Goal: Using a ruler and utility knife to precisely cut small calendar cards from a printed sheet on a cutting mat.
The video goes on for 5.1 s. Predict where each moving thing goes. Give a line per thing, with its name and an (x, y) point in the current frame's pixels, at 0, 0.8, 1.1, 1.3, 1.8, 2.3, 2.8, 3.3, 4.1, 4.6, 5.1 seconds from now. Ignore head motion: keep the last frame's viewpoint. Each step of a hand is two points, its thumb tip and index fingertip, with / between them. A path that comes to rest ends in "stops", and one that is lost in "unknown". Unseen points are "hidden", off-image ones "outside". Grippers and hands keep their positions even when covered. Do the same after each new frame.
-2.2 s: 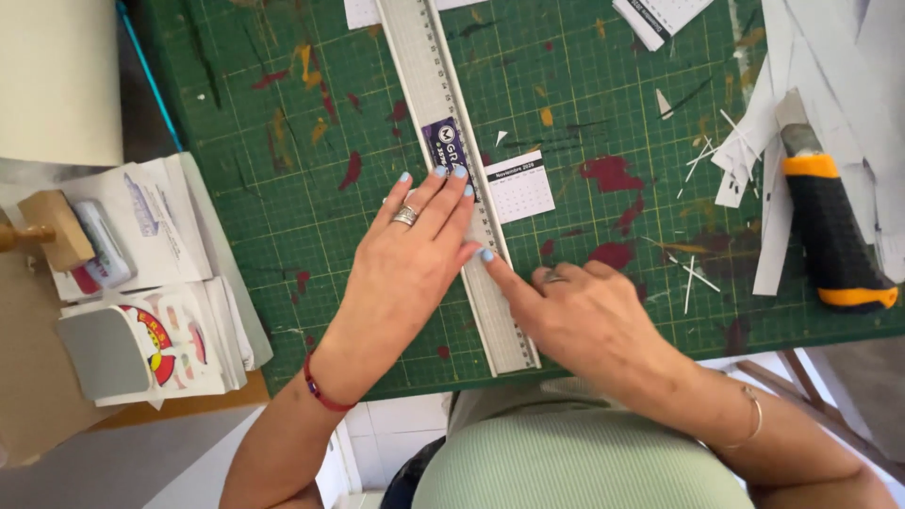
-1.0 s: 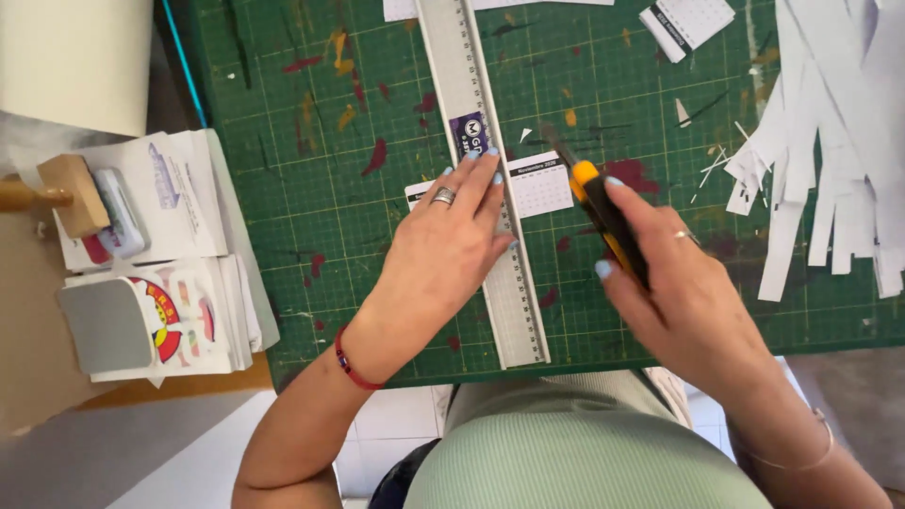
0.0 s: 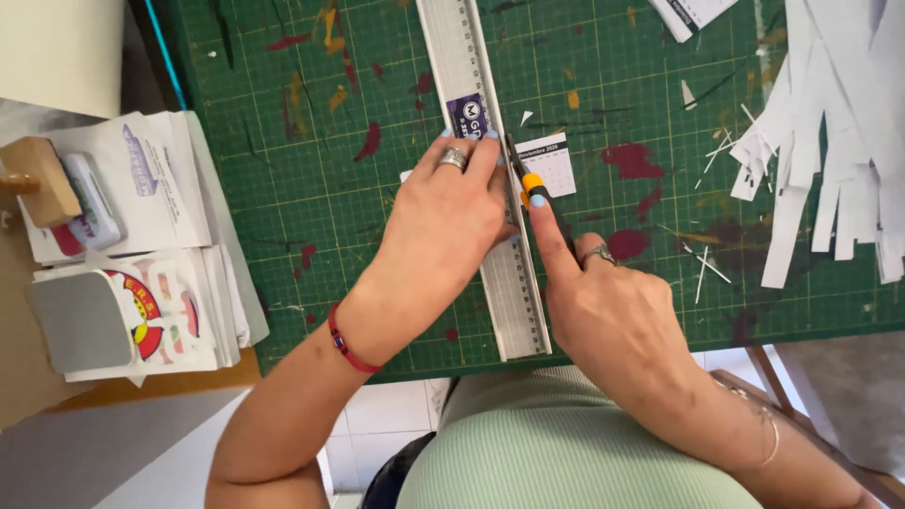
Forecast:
black and orange utility knife: (546, 213) (554, 252) (559, 270) (562, 279) (563, 284) (567, 213) (554, 228) (560, 262) (579, 284) (557, 219) (559, 264)
stack of November calendar cards: (546, 167) (546, 167) (546, 167) (546, 167) (563, 173) (573, 179) stops
right hand: (572, 268)/(546, 204) (589, 315)/(556, 249) (608, 336)/(560, 269) (611, 344)/(564, 280) (612, 358)/(565, 286) (590, 271)/(565, 202) (596, 288)/(548, 219) (606, 329)/(557, 258) (611, 348)/(582, 284) (575, 269)/(553, 202) (603, 333)/(556, 262)

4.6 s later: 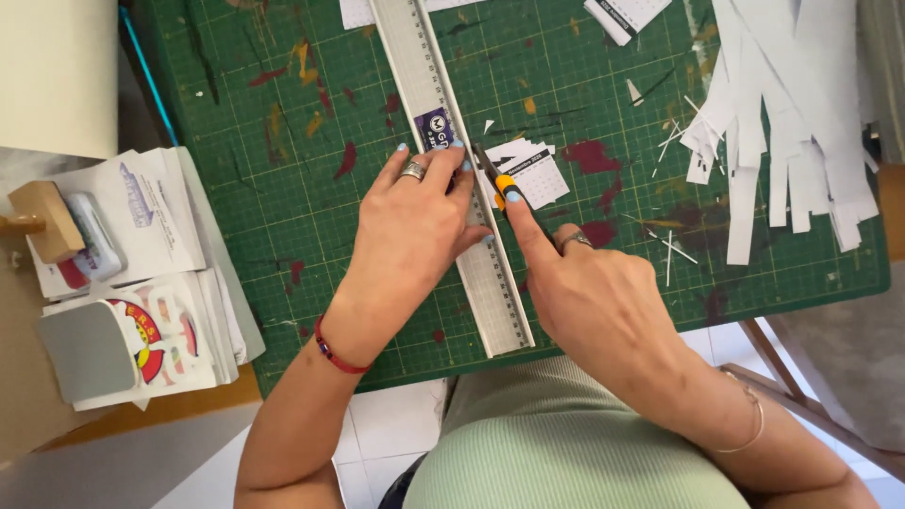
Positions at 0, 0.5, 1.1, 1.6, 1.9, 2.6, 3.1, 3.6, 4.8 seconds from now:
black and orange utility knife: (522, 216) (531, 259) (640, 250) (730, 162) (725, 160) (733, 163) stops
stack of November calendar cards: (532, 175) (532, 175) (532, 175) (532, 175) (532, 175) (506, 185) (514, 181) (535, 174) (547, 166)
left hand: (479, 232)/(460, 174) (483, 230)/(459, 174) (480, 234)/(462, 176) (476, 199)/(462, 174) (515, 234)/(501, 211) (525, 256)/(509, 223) (531, 236)/(513, 213) (513, 177)/(515, 170) (525, 187)/(528, 163)
right hand: (547, 263)/(519, 202) (580, 323)/(528, 258) (665, 290)/(658, 237) (764, 181)/(748, 133) (710, 164)/(683, 117) (538, 191)/(515, 153) (536, 189)/(530, 175) (548, 186)/(557, 162) (577, 170)/(563, 145)

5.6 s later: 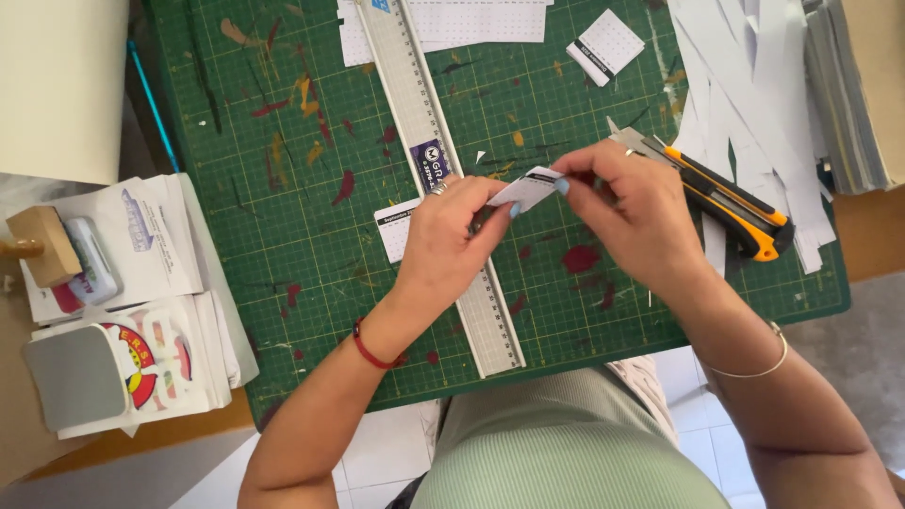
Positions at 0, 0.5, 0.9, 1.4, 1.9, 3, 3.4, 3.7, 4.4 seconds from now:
stack of November calendar cards: (525, 191) (528, 194) (543, 166) (617, 45) (591, 56) stops
left hand: (514, 207)/(514, 202) (509, 205)/(513, 197) (511, 206)/(518, 187) (439, 180)/(460, 158) (373, 189)/(393, 170) (396, 262)/(374, 218) (397, 263)/(374, 220) (398, 266)/(375, 218) (384, 255)/(390, 245)
right hand: (565, 186)/(556, 174) (562, 181)/(547, 167) (585, 145)/(574, 131) (627, 19)/(616, 23) (651, 21)/(636, 19) (487, 260)/(525, 270) (493, 254)/(528, 269) stops

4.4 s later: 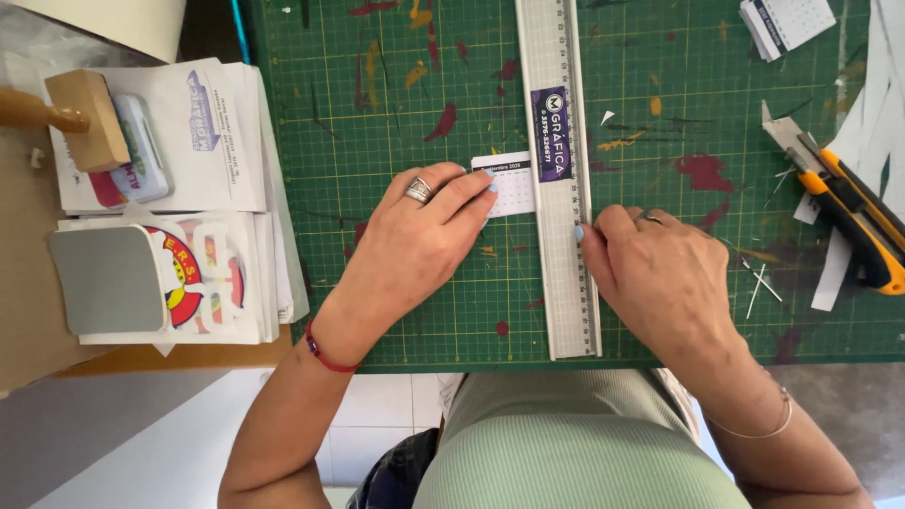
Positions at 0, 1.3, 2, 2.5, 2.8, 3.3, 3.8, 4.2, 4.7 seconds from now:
metal ruler with purple label: (553, 126) (522, 138) (502, 129) stops
left hand: (477, 207)/(488, 196) (463, 208)/(485, 197) (468, 214)/(481, 206) (467, 215)/(482, 203) (468, 214)/(484, 200) (466, 211)/(486, 195) (466, 209)/(486, 194) (464, 210)/(483, 197) (457, 219)/(477, 195)
right hand: (587, 227)/(620, 250) (567, 237)/(589, 273) (541, 230)/(560, 262) (596, 206)/(593, 189) (659, 192)/(604, 167) (653, 181)/(601, 168) (657, 190)/(599, 168) (644, 185)/(599, 164) (602, 190)/(571, 177)

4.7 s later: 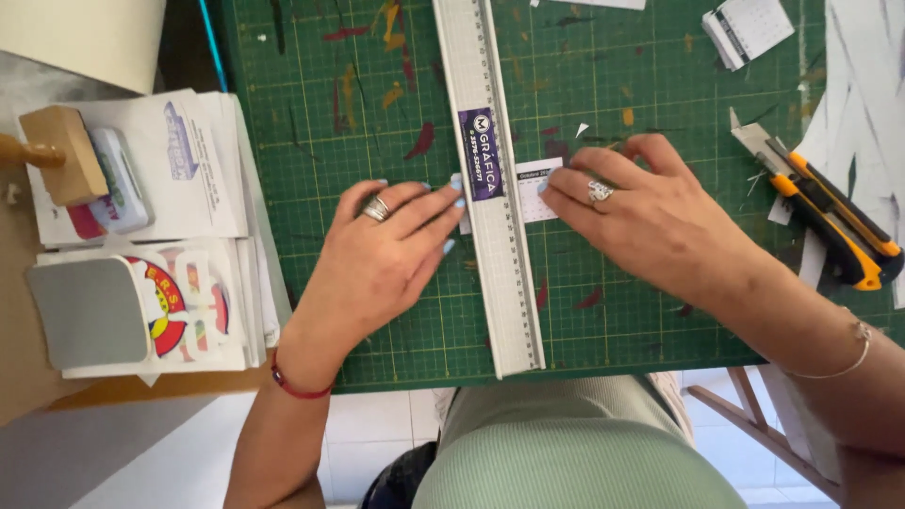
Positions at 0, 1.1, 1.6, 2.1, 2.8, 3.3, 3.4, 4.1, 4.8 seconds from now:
black and orange utility knife: (814, 205) (814, 205) (814, 205) (814, 205) (814, 205) (814, 205) (814, 205) (565, 231) (583, 234)
left hand: (440, 234)/(459, 210) (479, 381)/(528, 305) (481, 382)/(531, 304) (485, 383)/(533, 304) (515, 262)/(499, 196) (509, 262)/(497, 194) (509, 263)/(497, 197) (507, 258)/(499, 185) (510, 259)/(498, 184)
right hand: (583, 198)/(551, 187) (578, 201)/(552, 190) (579, 204)/(552, 190) (580, 204)/(554, 189) (576, 205)/(554, 191) (766, 289)/(676, 157) (813, 260)/(789, 162) (582, 269)/(574, 197) (576, 276)/(587, 191)

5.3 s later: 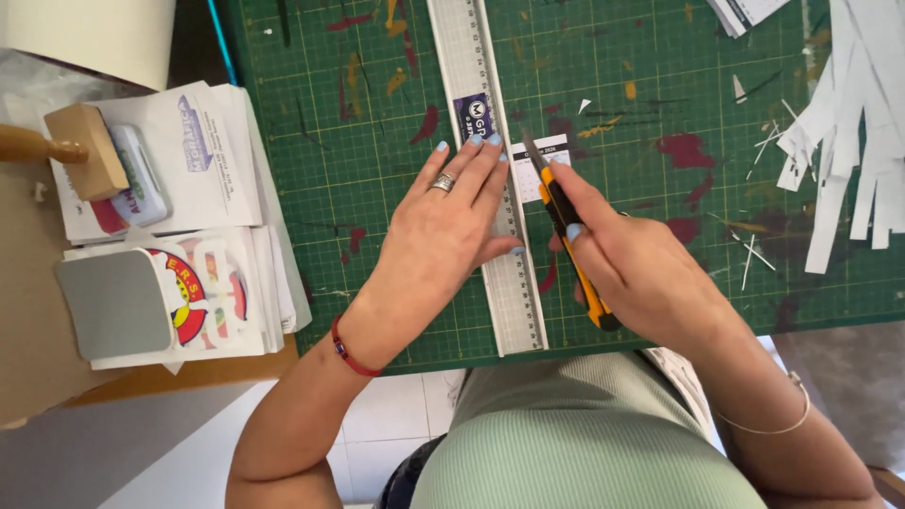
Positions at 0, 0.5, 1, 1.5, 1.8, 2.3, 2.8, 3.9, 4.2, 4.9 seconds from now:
black and orange utility knife: (570, 233) (549, 238) (549, 261) (556, 288) (568, 316) (564, 250) (554, 278) (743, 171) (754, 170) (754, 170)
stack of October calendar cards: (542, 168) (542, 168) (542, 168) (542, 168) (553, 179) (572, 190) stops
left hand: (515, 239)/(502, 160) (513, 238)/(497, 165) (515, 226)/(495, 175) (516, 240)/(487, 174) (515, 242)/(488, 168) (514, 243)/(493, 162) (518, 231)/(488, 164) (506, 244)/(497, 164) (502, 242)/(501, 169) (610, 339)/(617, 269)
right hand: (582, 231)/(557, 165) (555, 230)/(531, 167) (556, 257)/(532, 194) (564, 284)/(539, 220) (571, 314)/(545, 249) (576, 238)/(543, 175) (559, 268)/(534, 206) (736, 195)/(736, 132) (630, 256)/(683, 224) (649, 253)/(681, 203)

